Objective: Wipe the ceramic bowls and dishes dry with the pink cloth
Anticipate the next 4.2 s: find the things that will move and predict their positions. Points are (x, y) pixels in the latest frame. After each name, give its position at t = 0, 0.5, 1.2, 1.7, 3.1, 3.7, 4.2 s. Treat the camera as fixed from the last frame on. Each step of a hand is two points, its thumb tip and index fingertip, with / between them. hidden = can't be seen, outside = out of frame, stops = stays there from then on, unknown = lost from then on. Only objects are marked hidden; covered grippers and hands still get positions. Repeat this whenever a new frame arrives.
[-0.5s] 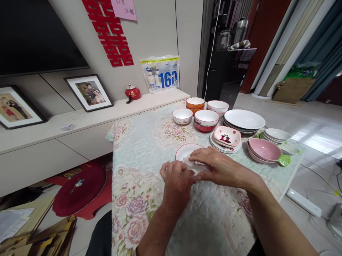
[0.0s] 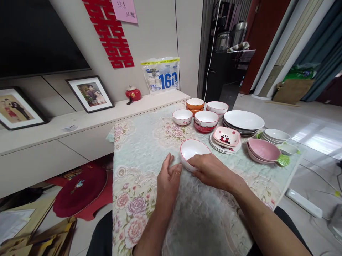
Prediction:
white bowl with red rim and foot: (194, 154) (180, 157) (180, 155) (180, 155) (187, 165) (188, 167) (187, 163)
pink cloth: (186, 171) (179, 177) (177, 172) (178, 175) (200, 150) (202, 159) (198, 160)
left hand: (183, 164)/(173, 153) (173, 160)/(173, 163) unknown
right hand: (197, 171)/(192, 171) (187, 182)/(176, 179) (187, 177)/(175, 177) (183, 179)/(173, 178) (197, 151)/(190, 143) (201, 153)/(189, 146) (195, 151)/(190, 144)

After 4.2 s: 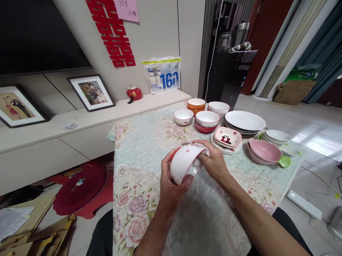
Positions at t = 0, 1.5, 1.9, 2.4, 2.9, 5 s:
white bowl with red rim and foot: (188, 163) (188, 166) (186, 163) (187, 164) (183, 163) (169, 157)
pink cloth: (199, 160) (200, 165) (196, 164) (200, 160) (194, 150) (200, 184)
left hand: (193, 174)/(175, 152) (196, 174)/(180, 153) (192, 174)/(174, 152) (189, 169)/(177, 154) (168, 158)/(178, 151) (154, 156)/(163, 149)
right hand: (197, 152)/(191, 144) (204, 156)/(191, 145) (194, 153)/(190, 150) (197, 153)/(192, 147) (199, 151)/(189, 139) unknown

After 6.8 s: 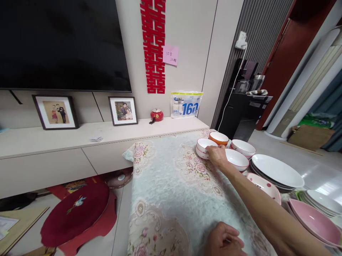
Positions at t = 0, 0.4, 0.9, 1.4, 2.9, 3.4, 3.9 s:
left hand: (242, 244)/(236, 236) outside/(242, 246) (238, 243)/(235, 241) (237, 254)/(237, 250) unknown
right hand: (205, 154)/(207, 149) (210, 178)/(203, 173) (235, 236)/(227, 239) (236, 240)/(226, 239) (259, 246)/(261, 216) (258, 246)/(259, 216) (256, 246)/(250, 208)

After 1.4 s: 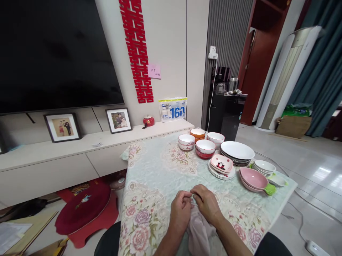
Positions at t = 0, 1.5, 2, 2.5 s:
right hand: (196, 195)/(190, 196) (212, 197)/(206, 174) stops

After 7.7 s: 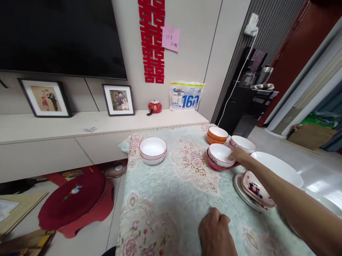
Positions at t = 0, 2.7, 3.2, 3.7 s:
stack of red and white bowls: (221, 157) (182, 147) stops
stack of orange bowls: (217, 135) (214, 154) (162, 177) (154, 177)
left hand: (221, 230)/(230, 221) (228, 231)/(231, 223) unknown
right hand: (220, 151)/(222, 152) (219, 165)/(215, 155) (174, 185)/(167, 168) (164, 180)/(161, 176)

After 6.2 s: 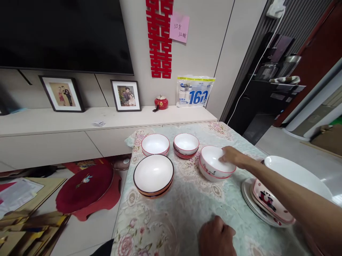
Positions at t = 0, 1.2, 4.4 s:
stack of white bowls with pink rims: (216, 164) (194, 170) (194, 170)
stack of large white plates: (299, 180) (299, 180) (284, 177)
left hand: (223, 242)/(233, 234) (221, 237)/(236, 234) (274, 181)/(266, 180)
right hand: (217, 157)/(219, 157) (238, 150)/(237, 153) (303, 170)/(302, 171)

